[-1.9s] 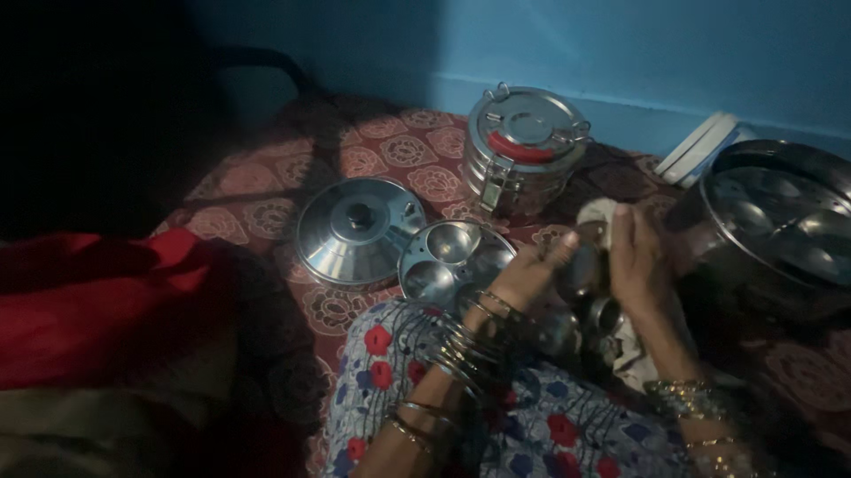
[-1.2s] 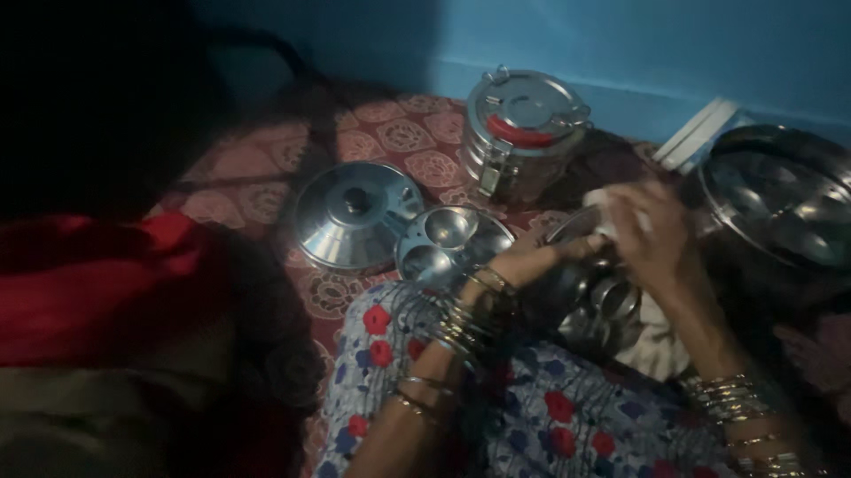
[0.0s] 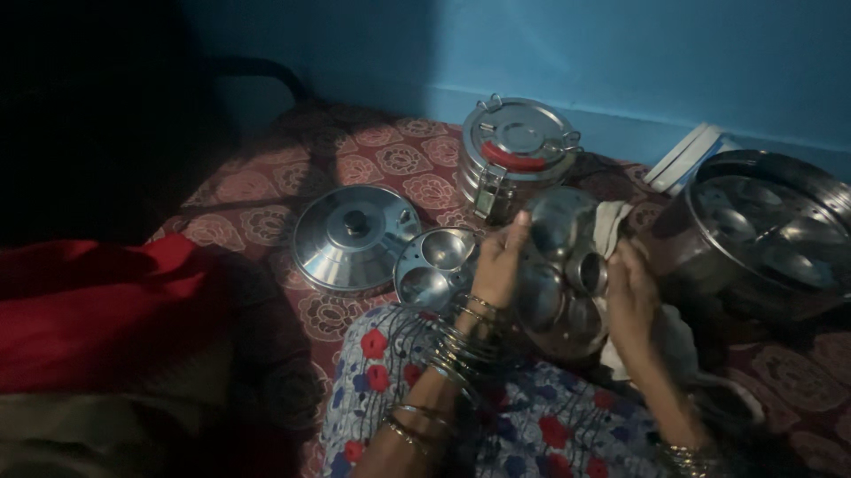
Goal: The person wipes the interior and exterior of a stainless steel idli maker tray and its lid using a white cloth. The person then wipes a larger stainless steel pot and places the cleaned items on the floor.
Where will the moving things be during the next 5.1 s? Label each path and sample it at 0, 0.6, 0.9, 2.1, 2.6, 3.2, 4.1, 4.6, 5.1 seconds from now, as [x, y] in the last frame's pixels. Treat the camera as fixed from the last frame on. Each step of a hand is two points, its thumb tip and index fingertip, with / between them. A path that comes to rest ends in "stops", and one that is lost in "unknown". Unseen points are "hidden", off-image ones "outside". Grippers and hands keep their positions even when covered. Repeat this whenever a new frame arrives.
steel idli tray: [564, 272] [545, 256] [554, 252] [573, 250] [576, 251] [586, 253] [570, 263] [567, 264] [571, 274]
white cloth: [641, 316] [631, 331] [616, 318] [602, 334] [608, 355] [605, 365] [601, 355] [604, 354] [626, 330]
left hand: [519, 219]/[530, 228] [497, 214]/[518, 226] [517, 210]/[530, 218] [571, 234]/[581, 255] [597, 257]/[584, 227] [614, 270]/[608, 244] [559, 229]/[574, 247] [567, 241]/[575, 258] [543, 230]/[555, 242]
right hand: [618, 261]/[621, 242] [573, 306]/[576, 280] [619, 258]/[598, 246] [609, 261]/[592, 251] [607, 248]/[591, 243] [618, 260]/[596, 255] [599, 284]/[597, 270] [597, 274]/[593, 266] [641, 305]/[632, 282]

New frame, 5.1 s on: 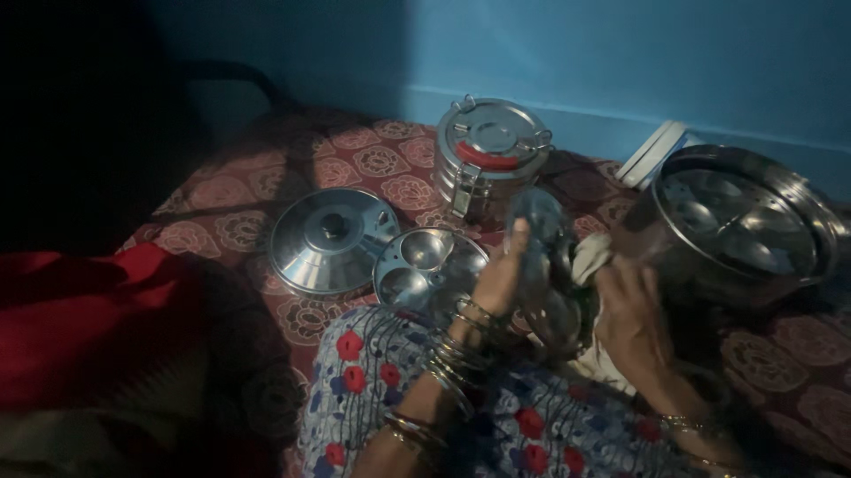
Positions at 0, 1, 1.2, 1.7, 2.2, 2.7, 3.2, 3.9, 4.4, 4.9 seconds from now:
steel idli tray: [545, 266] [545, 269] [545, 272] [546, 265] [540, 266] [556, 241] [547, 268] [527, 265] [509, 261] [529, 249]
white cloth: [598, 319] [595, 331] [588, 331] [595, 320] [579, 297] [600, 312] [609, 312] [567, 309] [555, 305] [578, 316]
left hand: [516, 223]/[530, 235] [548, 239]/[553, 244] [536, 226]/[547, 242] [526, 221]/[538, 243] [534, 227]/[542, 238] [509, 213]/[516, 248] [466, 246]/[477, 247] [478, 222]/[491, 227] [470, 218]/[479, 218] [469, 211]/[483, 210]
right hand: [612, 294]/[603, 272] [598, 278]/[589, 258] [589, 268]/[589, 256] [578, 259]/[592, 244] [549, 196]/[543, 178] [629, 211]/[616, 211] [661, 218]/[646, 219] [497, 235]/[506, 233] [543, 256]/[551, 238] [509, 339]/[512, 286]

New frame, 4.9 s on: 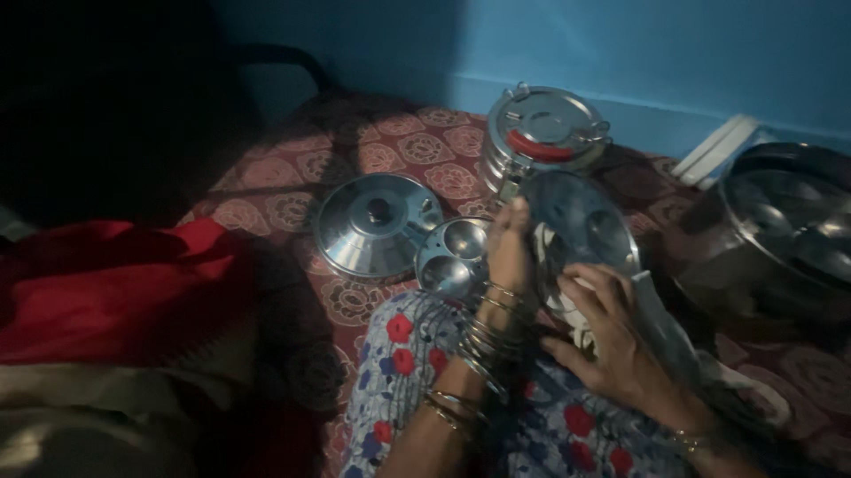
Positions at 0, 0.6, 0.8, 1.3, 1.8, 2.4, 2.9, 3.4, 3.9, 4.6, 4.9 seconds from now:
steel idli tray: [577, 242] [565, 242] [560, 237] [561, 223] [553, 219] [562, 221] [564, 221] [555, 227] [561, 235] [578, 247] [595, 256]
white cloth: [632, 312] [625, 308] [587, 291] [585, 282] [593, 258] [579, 267] [593, 268] [595, 270] [608, 284] [620, 305] [649, 319]
left hand: [516, 202]/[529, 202] [525, 207]/[525, 204] [515, 203]/[522, 207] [510, 198]/[544, 203] [528, 206]/[540, 198] [536, 213]/[558, 220] [552, 221]/[564, 217] [574, 221]/[559, 206] [521, 204]/[528, 208] [549, 207]/[568, 204] [574, 222]/[600, 235]
right hand: [556, 332]/[561, 279] [575, 302]/[568, 267] [599, 301]/[582, 269] [600, 297]/[586, 255] [581, 285]/[581, 249] [576, 301]/[570, 271] [588, 304]/[586, 266] [594, 289]/[591, 249] [597, 287]/[600, 253] [609, 227]/[608, 208] [634, 194]/[633, 197]

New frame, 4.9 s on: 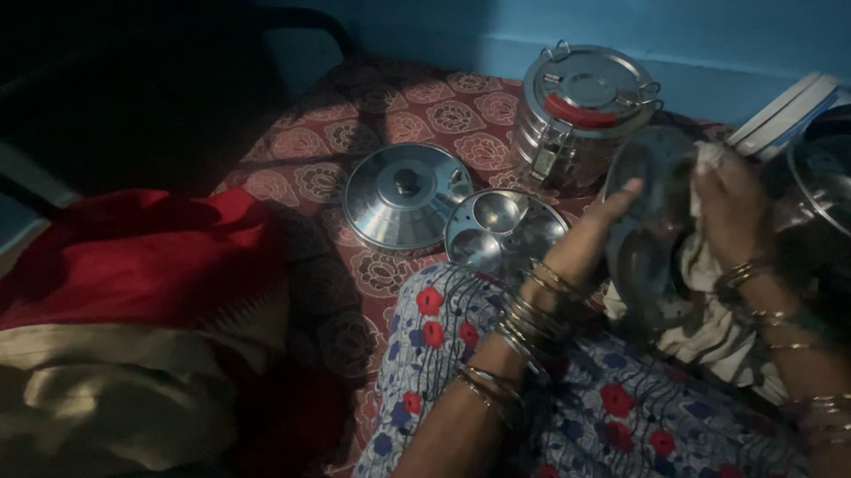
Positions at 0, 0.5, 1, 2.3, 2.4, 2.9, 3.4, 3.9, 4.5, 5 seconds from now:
steel idli tray: [654, 228] [651, 241] [644, 246] [622, 212] [617, 205] [625, 211] [633, 222] [642, 227] [609, 216] [515, 227]
white cloth: [707, 299] [723, 292] [724, 299] [705, 302] [702, 295] [705, 300] [691, 307] [691, 309] [677, 310] [677, 310]
left hand: [634, 190]/[660, 205] [629, 216]/[637, 184] [622, 218]/[637, 194] [583, 183]/[584, 157] [576, 176]/[587, 168] [585, 168]/[606, 178] [578, 169]/[587, 164] [590, 177]/[607, 174] [551, 155]/[549, 162] [468, 180]/[461, 189]
right hand: [703, 161]/[701, 165] [670, 145]/[672, 155] [666, 155]/[666, 153] [628, 279]/[628, 279] [623, 268]/[624, 265] [603, 258]/[600, 249] [665, 277]/[673, 250] [709, 244]/[705, 239] [674, 237]/[667, 234] [575, 250]/[574, 241]

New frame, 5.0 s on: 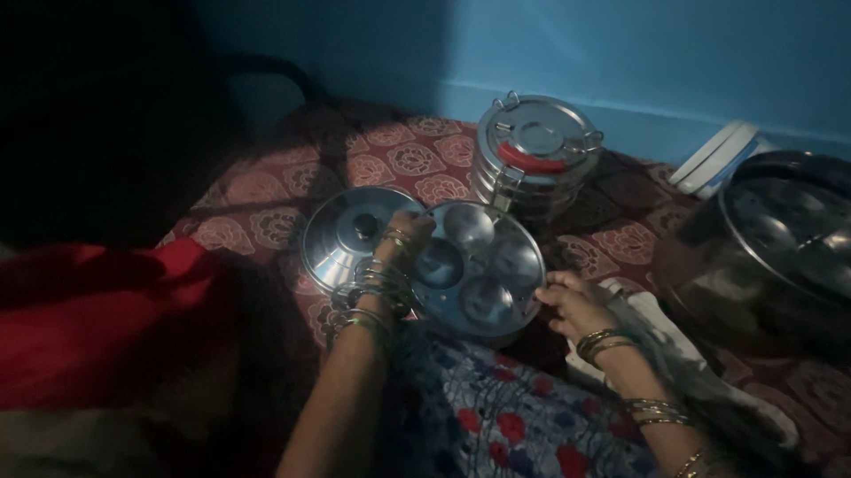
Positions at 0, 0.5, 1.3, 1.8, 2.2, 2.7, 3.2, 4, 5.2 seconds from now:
steel idli tray: [475, 270] [467, 276] [477, 277] [477, 286] [480, 278] [520, 303] stops
steel tiffin carrier with red handle: [535, 159] [535, 159] [535, 159] [535, 159] [535, 159] [535, 159] [536, 147] [594, 151] [719, 151]
left hand: [429, 221]/[424, 229] [431, 263]/[430, 246] [434, 240]/[421, 232] [434, 260]/[433, 246] [449, 240]/[437, 224] [494, 142]/[466, 132] [505, 136]/[479, 130] [571, 162]/[546, 133] [725, 235]/[705, 200]
right hand: [537, 288]/[536, 279] [526, 298]/[527, 278] [526, 301]/[537, 269] [521, 298]/[532, 271] [529, 290]/[549, 269] [588, 191]/[602, 176] [582, 139]/[603, 139] [659, 154]/[667, 153] [799, 213]/[794, 200]

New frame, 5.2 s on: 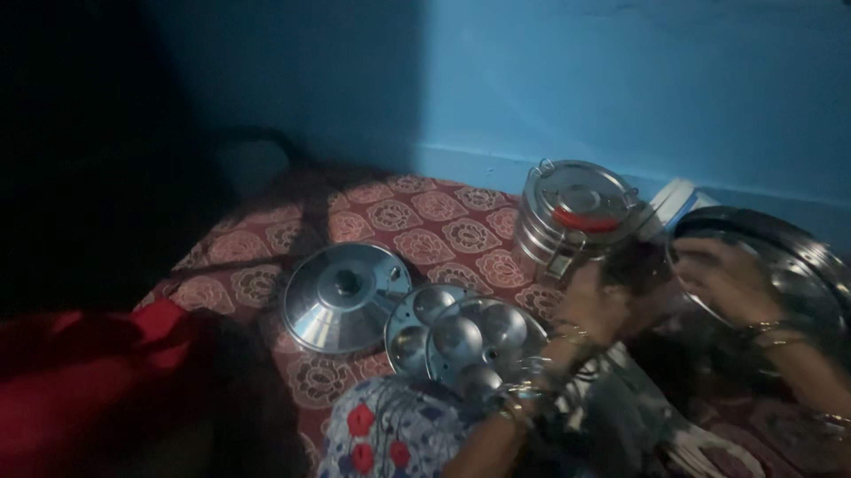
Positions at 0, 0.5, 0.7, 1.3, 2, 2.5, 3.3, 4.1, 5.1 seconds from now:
white cloth: [618, 405] [618, 405] [618, 405] [618, 405] [618, 405] [618, 405] [618, 405] [602, 416] [612, 373]
steel idli tray: [771, 285] [771, 285] [771, 285] [733, 278] [740, 292] [759, 273] [597, 299] [544, 329] [583, 379]
left hand: [624, 294]/[606, 264] [752, 310]/[692, 250] [721, 313]/[667, 250] [712, 306]/[669, 264] [699, 295]/[663, 256] [707, 253]/[669, 236] [512, 267]/[516, 253] [485, 288]/[485, 286] [565, 323]/[558, 310]
right hand: [684, 267]/[680, 255] [817, 333]/outside [777, 325]/[799, 284] [758, 322]/[778, 285] [774, 334]/[777, 294] [795, 286]/[804, 266] [641, 319]/[656, 275] [627, 397]/[626, 392] [617, 328]/[621, 330]

